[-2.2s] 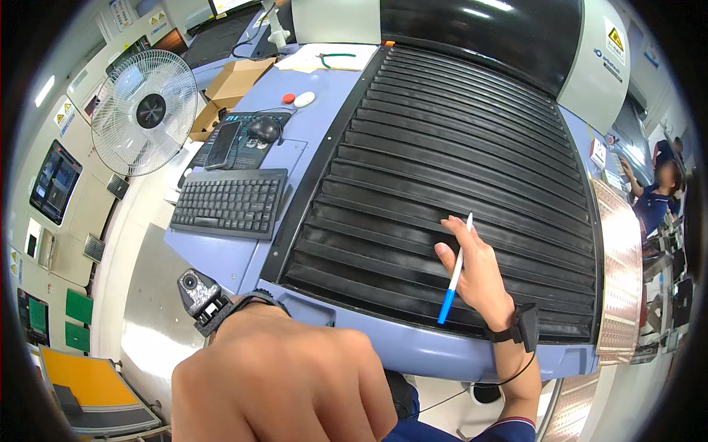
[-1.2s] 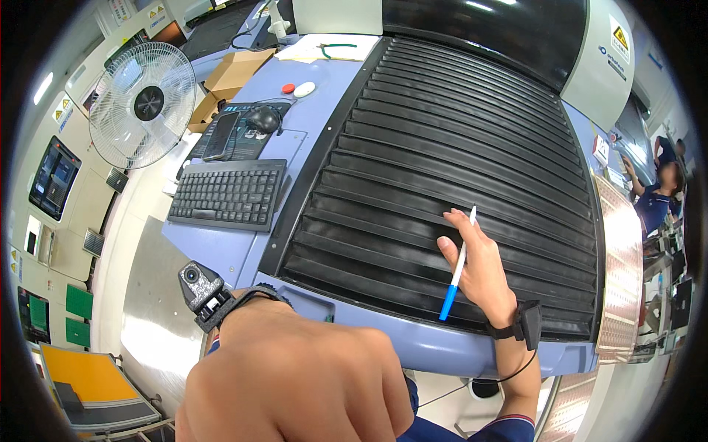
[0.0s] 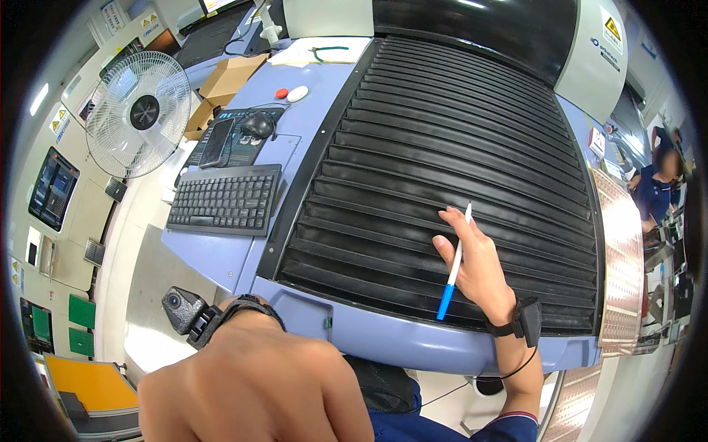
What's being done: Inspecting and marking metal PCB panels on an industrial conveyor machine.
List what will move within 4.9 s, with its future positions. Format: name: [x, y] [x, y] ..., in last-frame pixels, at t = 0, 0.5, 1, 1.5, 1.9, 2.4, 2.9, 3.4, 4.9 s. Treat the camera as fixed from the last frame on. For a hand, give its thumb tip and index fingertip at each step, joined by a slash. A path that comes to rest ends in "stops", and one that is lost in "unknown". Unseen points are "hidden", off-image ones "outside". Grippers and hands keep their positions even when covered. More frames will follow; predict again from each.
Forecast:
white marker pen with blue cap: [455, 264] [455, 265] [456, 265] [455, 265] [456, 265] [467, 253] [497, 243] [488, 227] [511, 327]
copper PCB panel: hidden hidden hidden hidden hidden [454, 68] [454, 68] [453, 165] [340, 255]
right hand: [437, 241]/[446, 215] [438, 242]/[447, 215] [438, 242]/[446, 216] [438, 242]/[447, 215] [438, 241]/[447, 215] [450, 227]/[461, 202] [487, 214]/[494, 197] [469, 224]/[486, 199] [479, 307]/[480, 308]

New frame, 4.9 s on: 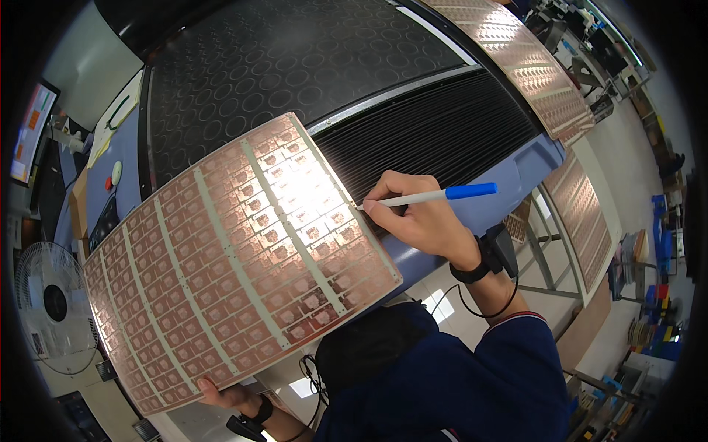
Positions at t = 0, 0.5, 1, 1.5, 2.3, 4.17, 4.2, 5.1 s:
white marker pen with blue cap: [428, 197] [434, 194] [436, 196] [437, 194] [472, 166] [616, 346] [615, 348] [537, 267]
copper PCB panel: [234, 265] [234, 265] [235, 265] [233, 262] [225, 406] hidden hidden [254, 404]
copper PCB panel: [577, 215] [577, 215] [577, 215] [577, 215] [577, 215] [661, 220] [662, 208] [353, 97]
left hand: [201, 382]/[178, 361] [199, 382]/[177, 362] [196, 384]/[178, 361] [199, 379]/[183, 356] outside [190, 237]/[202, 235] [190, 238]/[202, 235] [192, 233]/[211, 229]
right hand: [372, 206]/[377, 206] [381, 213]/[383, 213] [383, 216]/[387, 217] [383, 214]/[390, 216] [425, 172]/[434, 178] [638, 299]/[639, 290] [639, 301]/[640, 291] [519, 187]/[495, 161]

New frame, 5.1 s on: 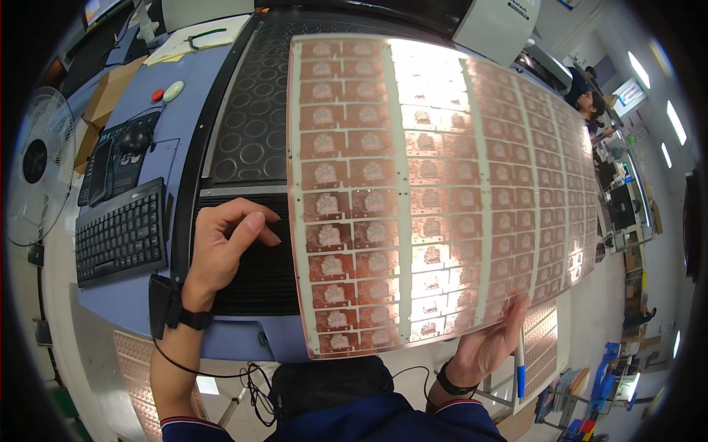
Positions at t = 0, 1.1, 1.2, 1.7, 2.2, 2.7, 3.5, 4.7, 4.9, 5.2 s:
white marker pen with blue cap: [520, 359] [435, 396] [432, 397] [446, 390] [453, 381] [441, 383] [413, 396] [489, 357] [493, 342] [422, 149]
copper PCB panel: [454, 190] [401, 227] [396, 231] [387, 237] [379, 239] [384, 245] [416, 227] [409, 220] [378, 236] [384, 73]
left hand: [261, 216]/[273, 221] [153, 181]/[209, 160] [149, 184]/[205, 162] [148, 188]/[177, 161] [176, 206]/[176, 172] [170, 200]/[165, 167] [160, 179]/[180, 165] [198, 209]/[236, 170] [116, 207]/[133, 169] [111, 278]/[108, 255]
right hand: [527, 304]/[521, 282] [433, 360]/[426, 329] [432, 365]/[425, 334] [427, 371]/[432, 331] [422, 354]/[433, 310] [398, 340]/[397, 312] [382, 341]/[382, 342] [476, 314]/[472, 290] [467, 306]/[460, 285] [413, 118]/[430, 77]

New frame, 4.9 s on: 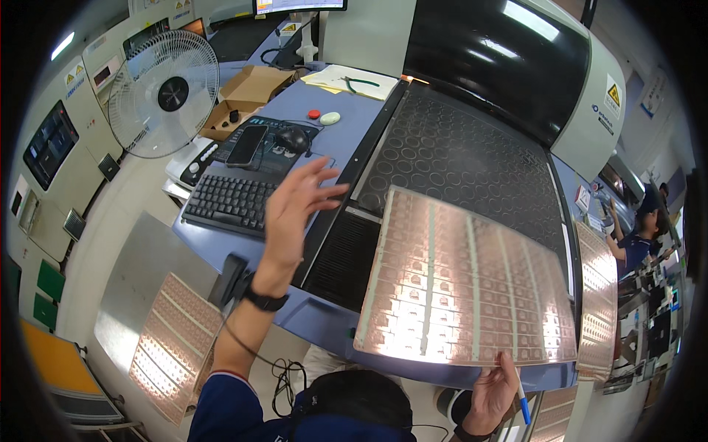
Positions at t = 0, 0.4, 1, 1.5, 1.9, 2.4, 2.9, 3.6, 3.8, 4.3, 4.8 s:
white marker pen with blue cap: [521, 394] [515, 234] [442, 278] [442, 273] [453, 282] [461, 288] stops
copper PCB panel: [470, 285] [500, 175] [470, 206] [476, 208] [485, 168] [485, 168] hidden hidden hidden hidden hidden
left hand: [309, 181]/[324, 164] [240, 227]/[243, 210] [238, 230]/[235, 220] [299, 200]/[304, 185] outside outside outside/[424, 440] [456, 428]/[461, 399] [482, 406]/[479, 374] [452, 396]/[446, 387] [456, 412]/[453, 411]
right hand: [510, 360]/[510, 343] [516, 211]/[531, 186] [436, 266]/[453, 241] [437, 262]/[450, 241] [453, 264]/[460, 245] [453, 267]/[457, 249] [451, 270]/[456, 251] stops

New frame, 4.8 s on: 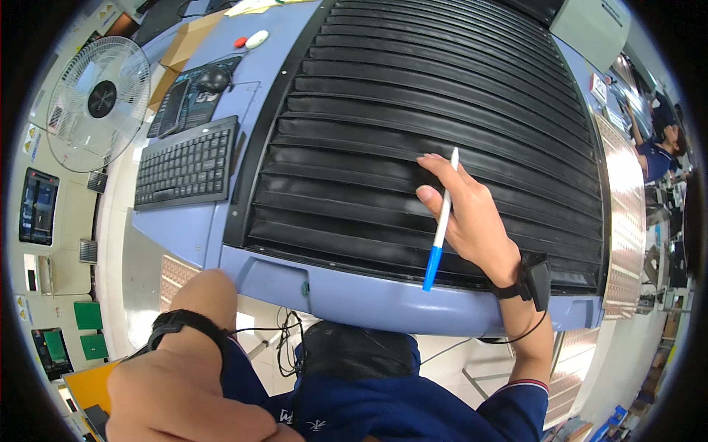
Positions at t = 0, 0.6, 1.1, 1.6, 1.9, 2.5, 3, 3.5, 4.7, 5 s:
white marker pen with blue cap: [442, 220] [441, 221] [443, 221] [444, 220] [447, 221] [453, 221] [451, 217] [457, 216] [482, 168] [477, 173]
copper PCB panel: [447, 35] [447, 35] [447, 35] [447, 35] [447, 35] [447, 35] [447, 35] [447, 35] [447, 35] [440, 95]
left hand: outside outside outside outside outside outside outside outside [302, 139]/[315, 127] [319, 134]/[306, 109]
right hand: [420, 193]/[426, 164] [419, 193]/[425, 165] [421, 193]/[427, 164] [422, 190]/[428, 163] [422, 190]/[429, 162] [426, 188]/[432, 161] [427, 186]/[433, 159] [433, 180]/[438, 152] [475, 145]/[481, 129] [464, 162]/[477, 142]

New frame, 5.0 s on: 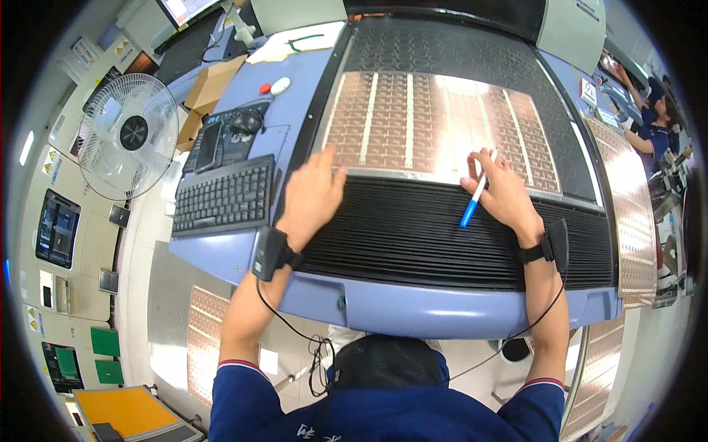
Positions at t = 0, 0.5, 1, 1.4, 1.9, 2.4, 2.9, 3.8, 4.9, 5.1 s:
white marker pen with blue cap: [479, 190] [551, 129] [515, 185] [469, 197] [449, 213] [442, 212] [460, 214] [465, 225] stops
copper PCB panel: [439, 127] [463, 32] [438, 114] [440, 115] [426, 124] [450, 125] [446, 109] hidden hidden hidden
left hand: [342, 170]/[329, 149] [332, 158]/[324, 131] [353, 169]/[342, 142] [354, 183]/[338, 152] [331, 185]/[316, 164] [198, 223]/[196, 222] [96, 364]/[161, 383] outside outside outside
right hand: [466, 182]/[476, 163] [543, 99]/[542, 101] [486, 159]/[471, 159] [451, 180]/[466, 167] [433, 196]/[451, 183] [434, 198]/[449, 184] [444, 192]/[451, 172] [445, 201]/[449, 179] stops

